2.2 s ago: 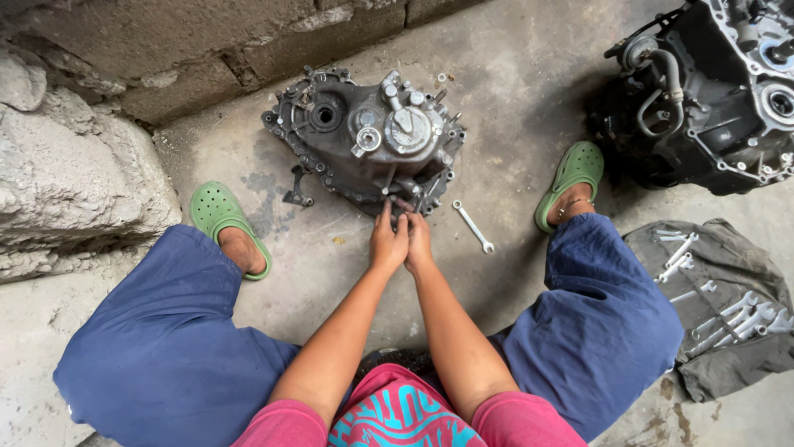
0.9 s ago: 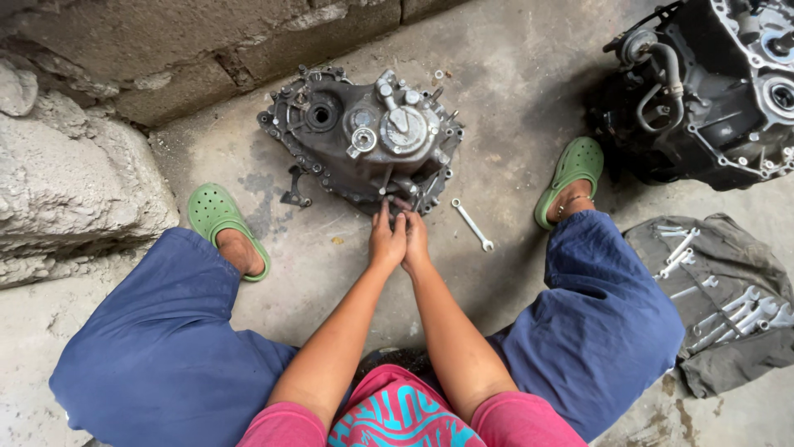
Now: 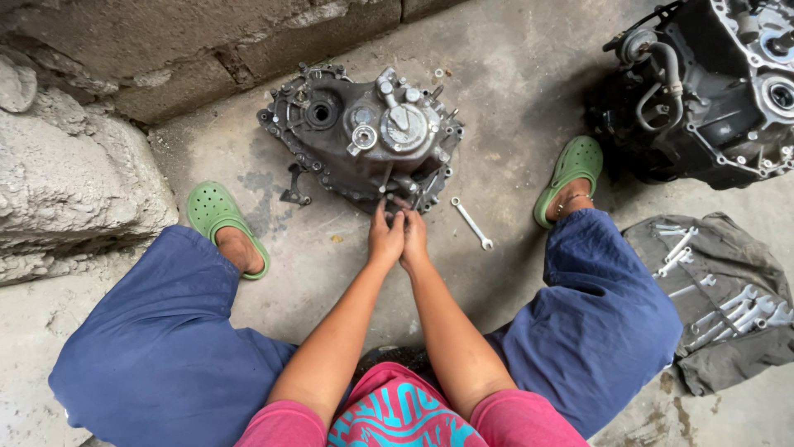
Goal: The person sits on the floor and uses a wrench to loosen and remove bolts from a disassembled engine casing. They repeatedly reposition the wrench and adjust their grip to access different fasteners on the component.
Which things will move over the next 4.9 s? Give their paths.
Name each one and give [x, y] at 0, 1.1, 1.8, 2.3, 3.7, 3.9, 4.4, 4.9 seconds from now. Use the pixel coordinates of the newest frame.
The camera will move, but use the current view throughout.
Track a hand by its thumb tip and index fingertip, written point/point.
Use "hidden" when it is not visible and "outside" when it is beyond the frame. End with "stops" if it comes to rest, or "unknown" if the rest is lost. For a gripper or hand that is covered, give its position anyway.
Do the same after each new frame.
grey metal gearbox casing: [368, 137] [368, 137] [371, 137] [361, 149] stops
silver combination wrench: hidden [469, 168] [458, 170] [442, 189] hidden hidden hidden hidden
left hand: [405, 206]/[384, 191] [334, 176]/[335, 174] [360, 153]/[348, 142] [341, 164]/[333, 155] [438, 212]/[399, 199] [439, 210]/[402, 201] [441, 212]/[409, 208] [373, 206]/[362, 206]
right hand: [405, 202]/[393, 188] [468, 152]/[455, 151] [453, 155]/[448, 148] [439, 180]/[436, 174] [437, 201]/[406, 194] [436, 197]/[403, 188] [439, 200]/[411, 192] [409, 207]/[401, 216]

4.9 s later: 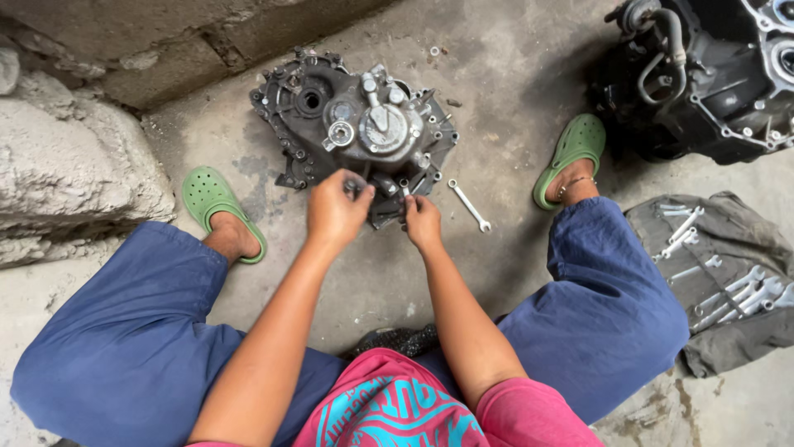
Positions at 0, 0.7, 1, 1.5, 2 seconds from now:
silver combination wrench: hidden [414, 209] [430, 196] [402, 219] [402, 216]
left hand: [369, 189]/[358, 189] [357, 94]/[329, 92] [376, 100]/[349, 96] stops
right hand: [407, 191]/[400, 200] [403, 181]/[409, 186] [417, 189]/[431, 193] [403, 191]/[400, 197] [403, 188]/[399, 197]

